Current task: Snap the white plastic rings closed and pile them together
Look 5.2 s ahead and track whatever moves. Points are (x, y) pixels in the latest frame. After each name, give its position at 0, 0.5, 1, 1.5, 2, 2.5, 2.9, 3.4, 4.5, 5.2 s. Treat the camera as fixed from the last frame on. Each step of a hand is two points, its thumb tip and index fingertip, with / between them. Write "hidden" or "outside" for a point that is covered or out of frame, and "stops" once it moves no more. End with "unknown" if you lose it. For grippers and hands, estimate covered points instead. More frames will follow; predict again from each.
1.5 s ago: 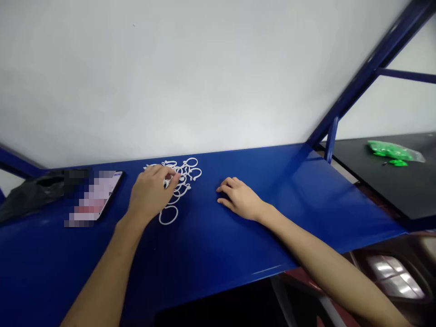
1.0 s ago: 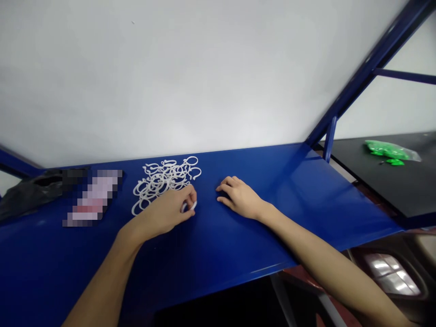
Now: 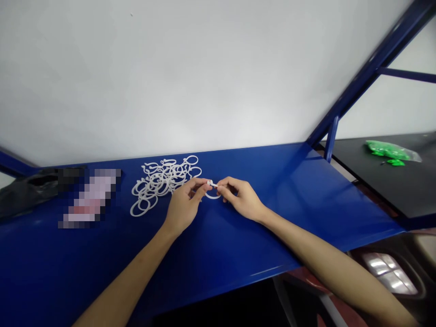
white plastic ring: (213, 191) (214, 197) (245, 179) (247, 179) stops
white plastic ring: hidden hidden hidden hidden (186, 184) (187, 182) (213, 192) (213, 195) (244, 179) (246, 180)
white plastic ring: hidden hidden hidden hidden hidden hidden hidden (197, 172) (199, 179) (214, 189)
left hand: (209, 184)/(210, 183) (210, 190)/(213, 190) (188, 183)/(184, 182) (188, 186)/(187, 182) (188, 187)/(190, 183) (191, 180)/(189, 178) (211, 188)/(204, 187) (210, 189)/(207, 188) (193, 186)/(194, 179) (212, 187)/(211, 187)
right hand: (218, 187)/(217, 191) (216, 195)/(218, 201) (247, 173)/(246, 175) (225, 189)/(225, 181) (219, 197)/(218, 188) (218, 198)/(216, 190) (218, 192)/(216, 190) (217, 194)/(214, 196) (243, 170)/(244, 169) (217, 189)/(218, 191)

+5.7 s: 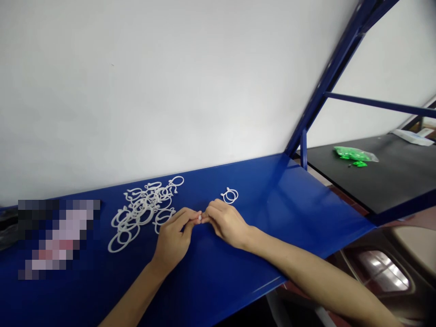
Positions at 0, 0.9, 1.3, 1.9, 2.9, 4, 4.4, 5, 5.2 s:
white plastic ring: (203, 216) (223, 197) (223, 197) (223, 197) hidden hidden hidden hidden hidden
white plastic ring: hidden hidden (171, 206) (196, 213) (226, 190) hidden hidden hidden hidden
white plastic ring: hidden hidden hidden hidden (164, 227) (198, 217) (205, 213) (227, 191) (228, 191)
left hand: (196, 215)/(201, 222) (176, 212)/(174, 212) (173, 206)/(175, 202) (191, 206)/(191, 202) (169, 217)/(171, 218) (194, 213)/(197, 218) (196, 213)/(198, 214) (166, 203)/(164, 195) (167, 205)/(165, 202)
right hand: (206, 215)/(206, 223) (224, 187)/(224, 186) (210, 201)/(208, 197) (201, 213)/(198, 209) (228, 185)/(227, 182) (201, 214)/(201, 218) (206, 206)/(202, 206) (227, 184)/(227, 182) (226, 183)/(227, 183)

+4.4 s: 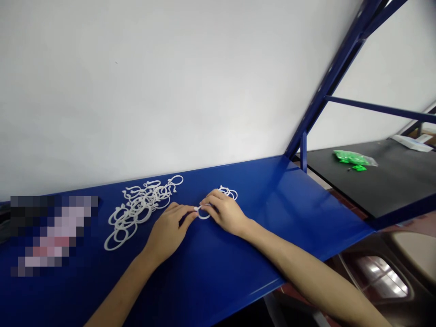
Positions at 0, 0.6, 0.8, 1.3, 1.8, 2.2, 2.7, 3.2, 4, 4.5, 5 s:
white plastic ring: (203, 213) (226, 191) (227, 192) hidden hidden hidden hidden hidden hidden hidden hidden
white plastic ring: hidden hidden hidden (154, 195) (197, 210) (192, 213) (193, 209) (195, 216) (228, 187) hidden hidden
white plastic ring: hidden hidden hidden hidden hidden hidden hidden hidden (175, 197) (172, 200) (188, 202)
white plastic ring: hidden hidden hidden hidden hidden hidden hidden hidden hidden (172, 206) (193, 211)
left hand: (195, 213)/(196, 214) (164, 202)/(162, 194) (165, 204)/(164, 201) (159, 194)/(156, 196) (194, 212)/(191, 212) (190, 205)/(191, 207) (187, 204)/(189, 203) (193, 211)/(193, 214) (178, 205)/(179, 198) (173, 202)/(176, 197) (182, 202)/(185, 195)
right hand: (204, 206)/(200, 206) (226, 184)/(226, 183) (225, 184)/(226, 183) (219, 187)/(218, 185) (200, 213)/(196, 207) (199, 221)/(193, 224) (199, 210)/(198, 205) (202, 214)/(196, 214) (231, 184)/(229, 184) (228, 181)/(226, 182) (200, 213)/(198, 199)

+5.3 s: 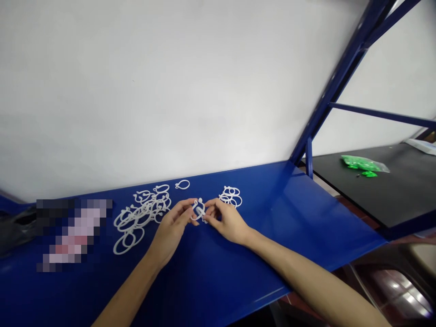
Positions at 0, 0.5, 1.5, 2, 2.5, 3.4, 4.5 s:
white plastic ring: (198, 209) (204, 206) (200, 212) (201, 217) (214, 207) (237, 196) (239, 198)
white plastic ring: (200, 214) (200, 213) hidden hidden hidden (190, 211) (204, 218)
left hand: (194, 207)/(196, 201) (199, 209)/(197, 202) (194, 208)/(197, 204) (197, 210)/(199, 208) (194, 212)/(197, 203) (191, 215)/(197, 211) (200, 215)/(202, 214)
right hand: (204, 217)/(204, 208) (210, 207)/(208, 201) (213, 214)/(205, 216) (206, 214)/(203, 214) (218, 200)/(215, 201) (239, 187)/(237, 186) (207, 218)/(204, 221)

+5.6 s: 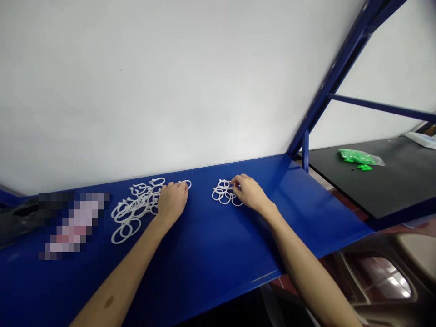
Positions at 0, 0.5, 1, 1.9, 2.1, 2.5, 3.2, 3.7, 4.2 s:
white plastic ring: (185, 184) (194, 204) (193, 214) (191, 220) (196, 216) (226, 190) hidden hidden hidden
white plastic ring: hidden hidden hidden hidden hidden hidden (183, 203) (194, 213) (196, 218)
left hand: (186, 188)/(186, 190) (189, 214)/(193, 212) (188, 209)/(189, 208) (186, 215)/(191, 217) (191, 213)/(194, 208) (167, 208)/(162, 206) (187, 213)/(187, 215) (188, 210)/(187, 205) (191, 213)/(194, 214)
right hand: (235, 186)/(231, 185) (204, 203)/(203, 197) (199, 212)/(198, 211) (197, 220)/(193, 224) (200, 211)/(198, 212) (228, 188)/(226, 189) (215, 194)/(212, 193) (200, 209)/(197, 208) (199, 214)/(196, 216)

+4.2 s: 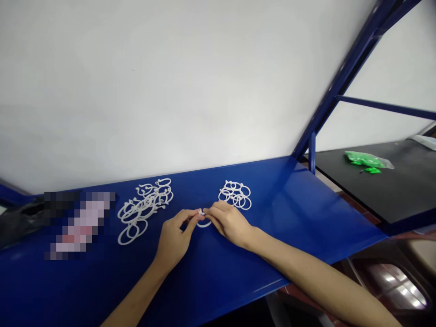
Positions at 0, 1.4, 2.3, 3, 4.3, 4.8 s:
white plastic ring: (204, 219) (242, 186) hidden hidden hidden hidden
white plastic ring: hidden (163, 203) (204, 211) (202, 219) (245, 184) hidden
white plastic ring: hidden hidden hidden (181, 208) (184, 204) (199, 210)
left hand: (199, 214)/(202, 215) (173, 203)/(172, 203) (198, 215)/(197, 204) (197, 212)/(197, 214) (184, 211)/(183, 212) (191, 207)/(193, 207)
right hand: (207, 215)/(204, 217) (241, 178)/(241, 175) (208, 210)/(204, 205) (206, 216)/(202, 219) (253, 180)/(252, 183) (207, 213)/(208, 205)

